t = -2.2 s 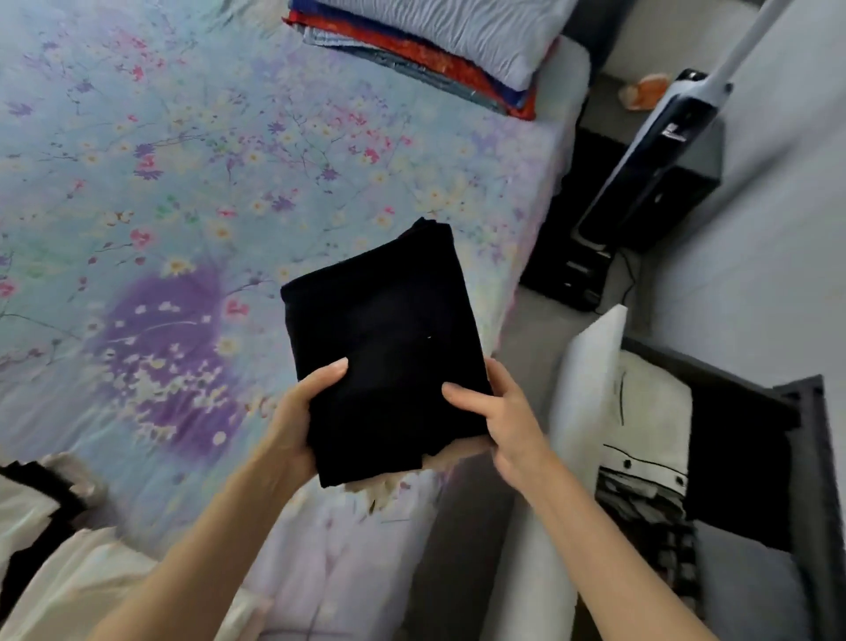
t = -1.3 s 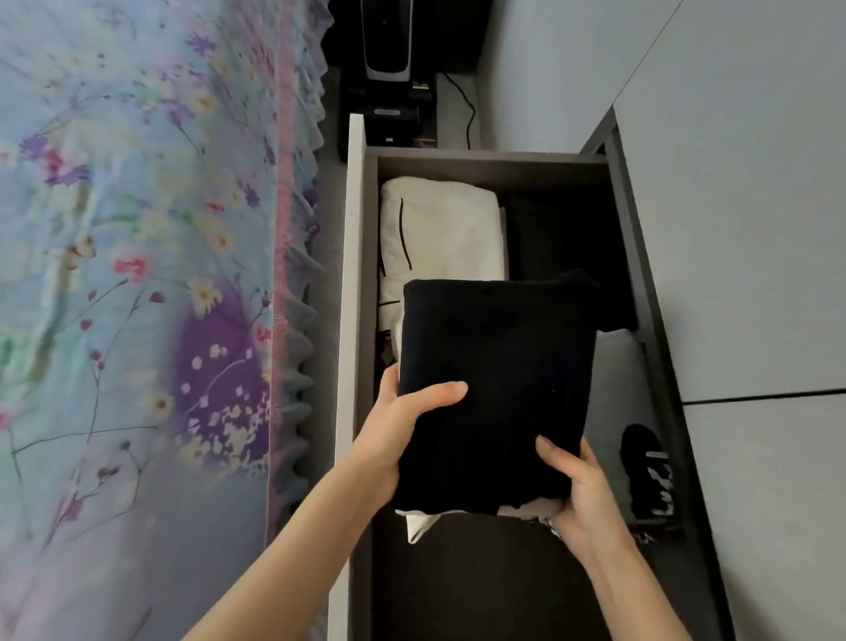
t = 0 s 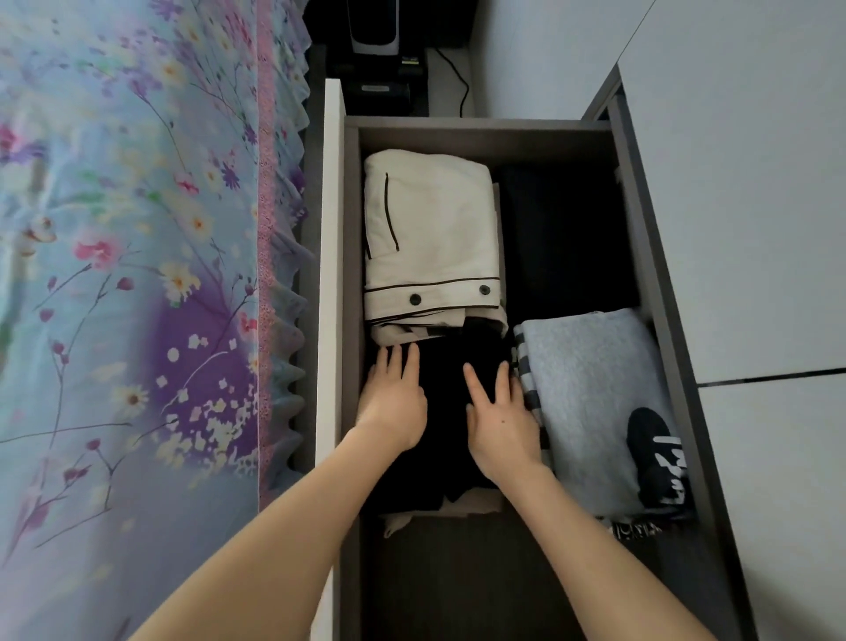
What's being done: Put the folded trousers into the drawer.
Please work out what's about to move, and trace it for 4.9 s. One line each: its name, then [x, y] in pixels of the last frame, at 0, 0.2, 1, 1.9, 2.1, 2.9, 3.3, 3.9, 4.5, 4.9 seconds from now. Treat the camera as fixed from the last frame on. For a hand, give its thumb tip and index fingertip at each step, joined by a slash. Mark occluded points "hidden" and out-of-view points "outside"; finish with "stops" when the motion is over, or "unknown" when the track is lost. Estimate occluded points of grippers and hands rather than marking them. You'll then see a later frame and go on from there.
folded cream and pink trouser stack: hidden hidden outside outside hidden outside [527, 632] [535, 632] [629, 630] outside
left hand: [417, 380]/[408, 337] [362, 381]/[371, 339] outside outside unknown
right hand: [468, 414]/[470, 369] [443, 401]/[443, 365] outside outside outside outside outside/[559, 590] [438, 620]/[442, 553] [550, 609]/[535, 556] [405, 625]/[405, 614]

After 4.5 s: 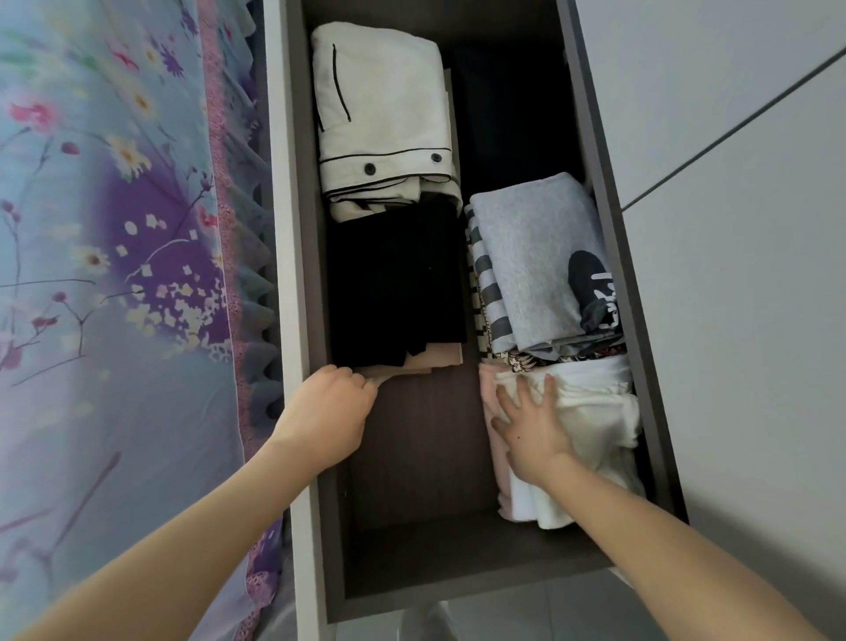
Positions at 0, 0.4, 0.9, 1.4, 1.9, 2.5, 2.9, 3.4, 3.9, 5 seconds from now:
folded white and black trouser stack: outside outside outside outside outside hidden [347, 382] [439, 445] [432, 453] [435, 454]
left hand: [367, 394]/[376, 379] [275, 385]/[293, 375] outside outside outside unknown
right hand: [505, 441]/[493, 406] [371, 397]/[372, 400] outside outside outside outside [427, 453]/[431, 380] [470, 472]/[465, 446] [466, 454]/[485, 389] [309, 440]/[337, 458]

